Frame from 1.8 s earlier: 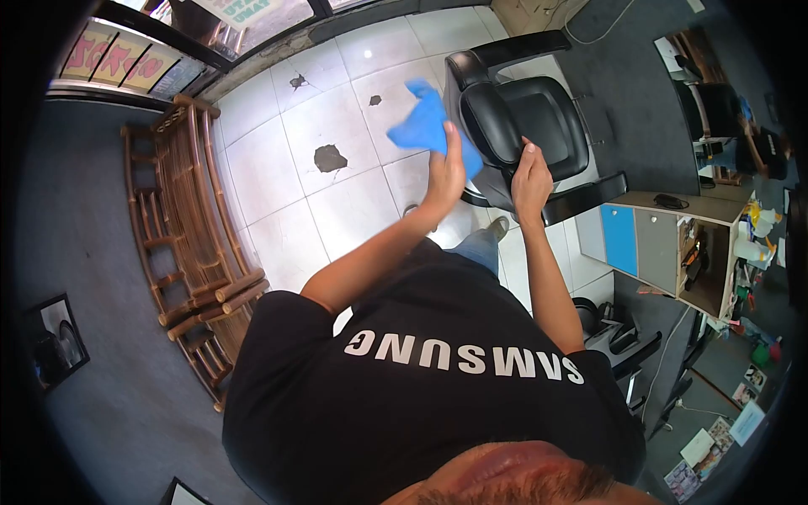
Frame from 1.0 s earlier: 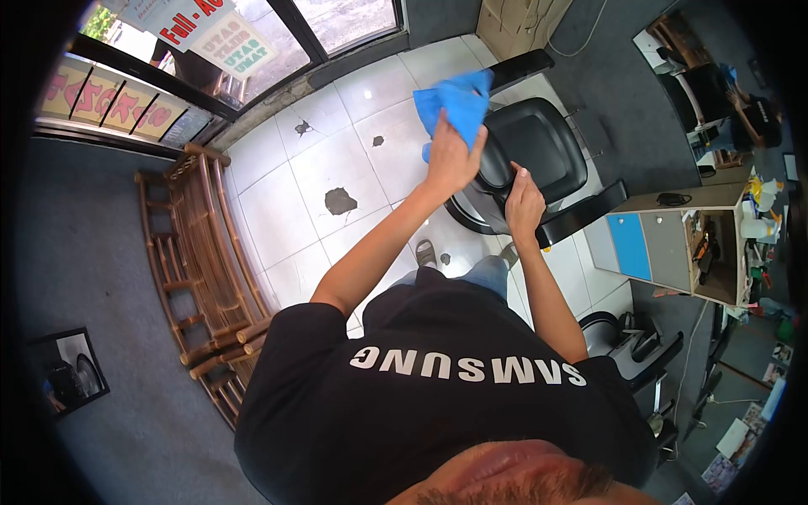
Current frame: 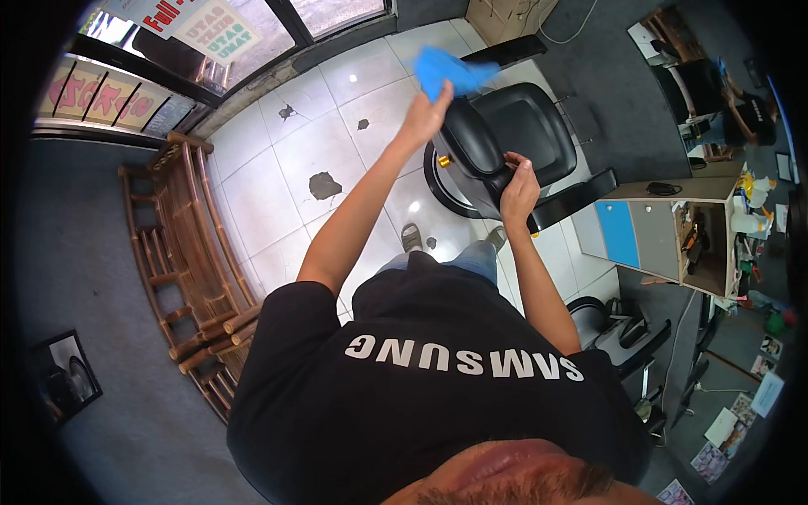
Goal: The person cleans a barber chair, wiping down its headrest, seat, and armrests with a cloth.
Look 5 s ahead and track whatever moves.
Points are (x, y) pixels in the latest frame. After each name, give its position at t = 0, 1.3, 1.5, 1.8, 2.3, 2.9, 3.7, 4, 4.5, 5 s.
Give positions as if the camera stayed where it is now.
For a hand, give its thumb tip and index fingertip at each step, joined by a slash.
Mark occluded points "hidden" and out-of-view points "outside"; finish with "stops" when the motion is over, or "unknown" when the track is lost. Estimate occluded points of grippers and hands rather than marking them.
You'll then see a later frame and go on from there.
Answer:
blue cleaning cloth: (447, 72) (416, 114) (435, 161) (410, 186) (451, 186) (472, 202) (479, 210) (451, 189) (573, 201) (518, 194)
left hand: (443, 81)/(446, 91) (427, 119)/(433, 121) (435, 157)/(435, 156) (413, 173)/(422, 180) (458, 176)/(468, 186) (470, 180)/(491, 188) (471, 191)/(491, 206) (446, 205)/(460, 198) (516, 242)/(530, 215) (504, 121)/(497, 114)
right hand: (526, 161)/(511, 156) (523, 160)/(509, 157) (522, 160)/(508, 155) (523, 159)/(508, 156) (522, 158)/(507, 155) (522, 158)/(508, 155) (528, 158)/(507, 155) (542, 168)/(523, 160) (602, 214)/(578, 191) (513, 206)/(523, 192)

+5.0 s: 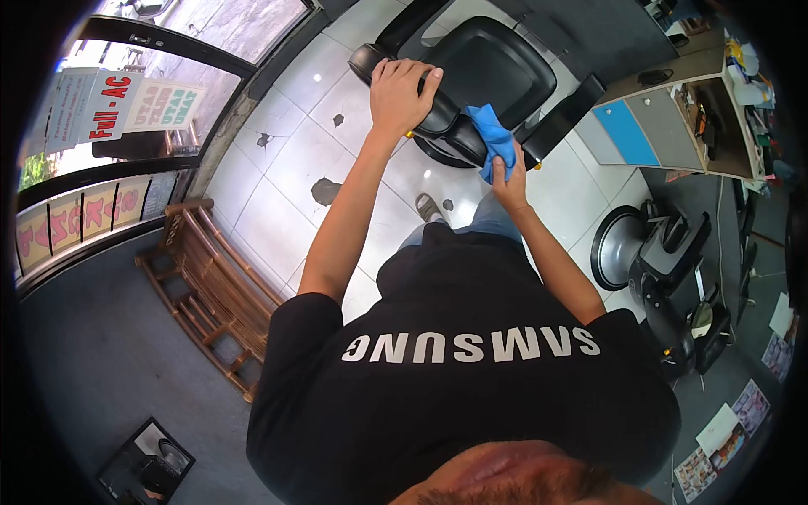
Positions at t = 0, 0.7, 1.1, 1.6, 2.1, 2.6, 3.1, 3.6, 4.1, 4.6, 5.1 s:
blue cleaning cloth: (494, 139) (465, 108) (461, 119) (441, 102) (391, 49) (451, 114) (428, 94) (483, 142) (580, 58) (530, 129) (611, 73)
left hand: (440, 74)/(432, 69) (436, 68)/(431, 72) (435, 65)/(432, 71) (434, 66)/(432, 72) (439, 65)/(423, 48) (437, 67)/(414, 45) (436, 67)/(416, 50) (437, 66)/(421, 49) stops
right hand: (492, 154)/(499, 134) (477, 114)/(470, 128) (453, 114)/(451, 130) (443, 105)/(440, 119) (406, 57)/(391, 67) (444, 111)/(445, 123) (418, 81)/(423, 96) (466, 127)/(469, 140) (575, 60)/(581, 69) (502, 146)/(505, 146) (613, 67)/(612, 77)

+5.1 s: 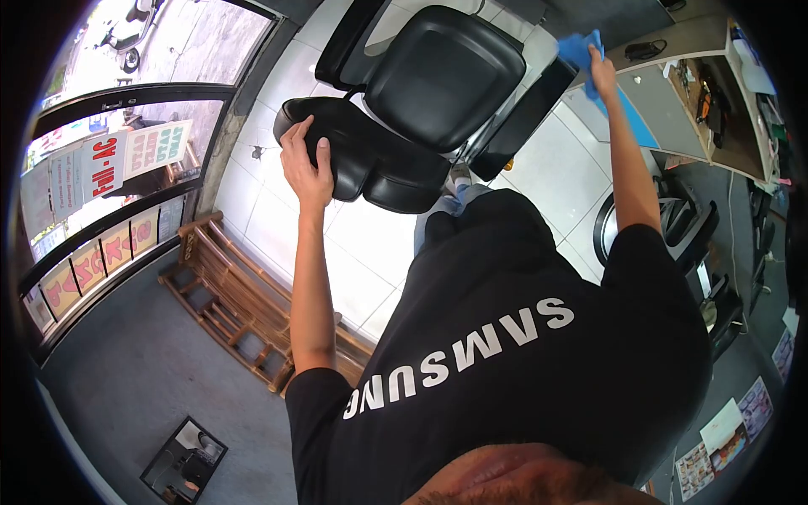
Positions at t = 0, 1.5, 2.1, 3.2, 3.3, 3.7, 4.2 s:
blue cleaning cloth: (582, 56) (479, 170) (578, 68) (541, 63) (508, 98) (523, 94) (492, 138)
left hand: (323, 137)/(312, 119) (324, 130)/(307, 114) (311, 121)/(293, 121) stops
right hand: (582, 48)/(586, 59) (509, 145)/(489, 153) (600, 56)/(579, 56) (514, 94)/(513, 91) (490, 132)/(489, 128) (531, 121)/(519, 110) (495, 168)/(486, 158)

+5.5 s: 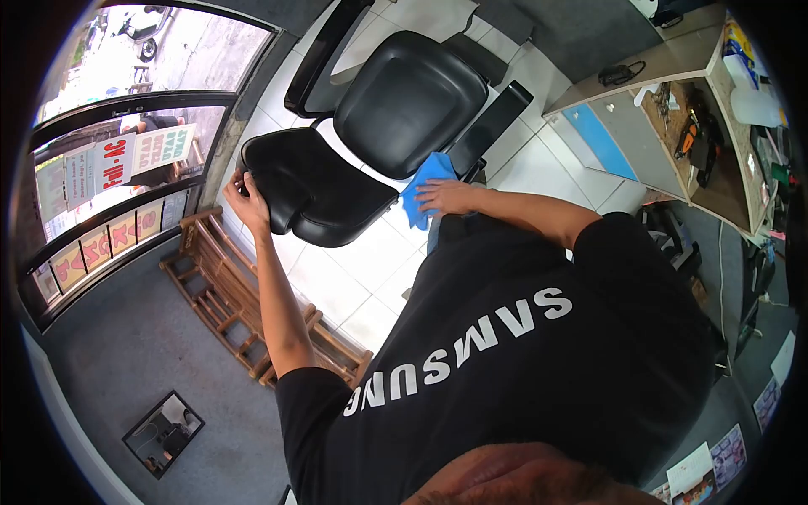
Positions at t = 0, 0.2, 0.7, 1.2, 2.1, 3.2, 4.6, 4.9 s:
blue cleaning cloth: (429, 186) (443, 162) (529, 45) (505, 105) (505, 89) (420, 171) (466, 257) (534, 221)
left hand: (248, 173)/(239, 170) (248, 174)/(238, 171) (248, 172)/(240, 171) (249, 170)/(240, 168) (248, 171)/(240, 170) (246, 173)/(239, 171) (275, 185)/(248, 180) (275, 186)/(249, 181)
right hand: (439, 213)/(420, 204) (470, 180)/(449, 172) (517, 57)/(521, 51) (463, 131)/(466, 125) (467, 123)/(471, 118) (404, 196)/(415, 193) (471, 238)/(469, 240) (546, 214)/(538, 212)

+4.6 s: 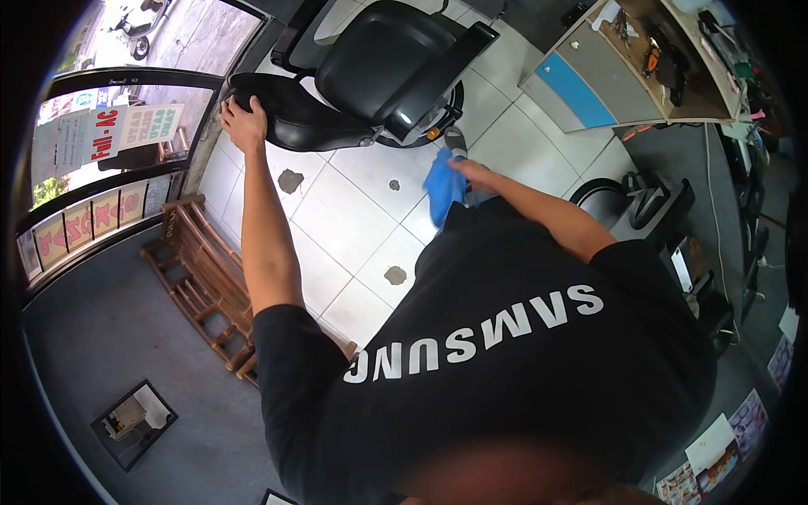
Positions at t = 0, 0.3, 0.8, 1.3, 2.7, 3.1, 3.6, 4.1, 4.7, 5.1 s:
blue cleaning cloth: (446, 184) (513, 146) (512, 57) (417, 98) (446, 46) (492, 33) (490, 65) (493, 58) (477, 59) (488, 17)
right hand: (448, 158)/(447, 169) (524, 135)/(517, 140) (509, 57)/(512, 53) (435, 115)/(414, 114) (460, 42)/(450, 41) (483, 20)/(489, 27) (502, 40)/(484, 46) (502, 38)/(483, 41) (496, 44)/(475, 48) (485, 3)/(478, 16)

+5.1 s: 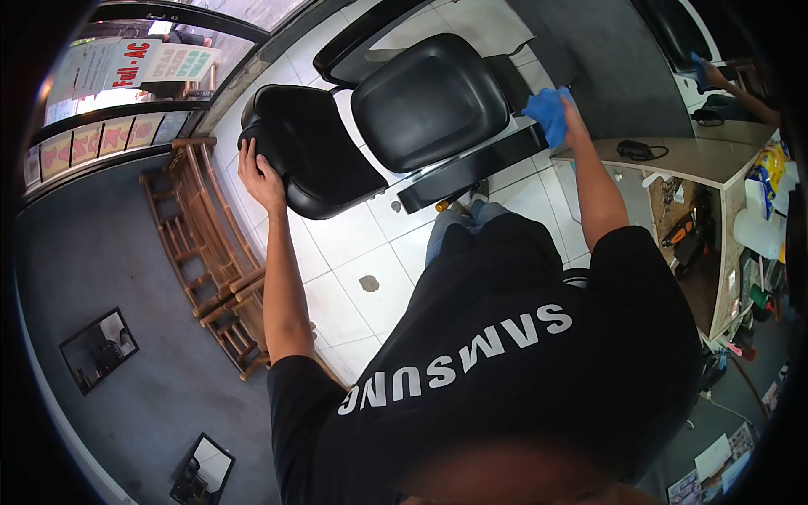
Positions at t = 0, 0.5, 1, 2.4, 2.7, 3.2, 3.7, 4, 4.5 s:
blue cleaning cloth: (549, 112) (442, 158) (516, 117) (486, 159) (419, 207) (507, 326) (503, 298) (500, 281) (494, 254)
left hand: (259, 156)/(254, 139) (259, 156)/(254, 139) (259, 155)/(254, 139) (260, 158)/(255, 146) (261, 155)/(252, 146) (350, 297)/(360, 297) (350, 291)/(356, 303) (354, 290)/(359, 301) (359, 280)/(368, 288)
right hand: (554, 98)/(540, 104) (415, 184)/(424, 179) (511, 136)/(512, 126) (466, 174)/(467, 153) (418, 228)/(412, 210) (489, 296)/(491, 281) (482, 284)/(486, 290) (483, 278)/(491, 280) (492, 256)/(500, 258)

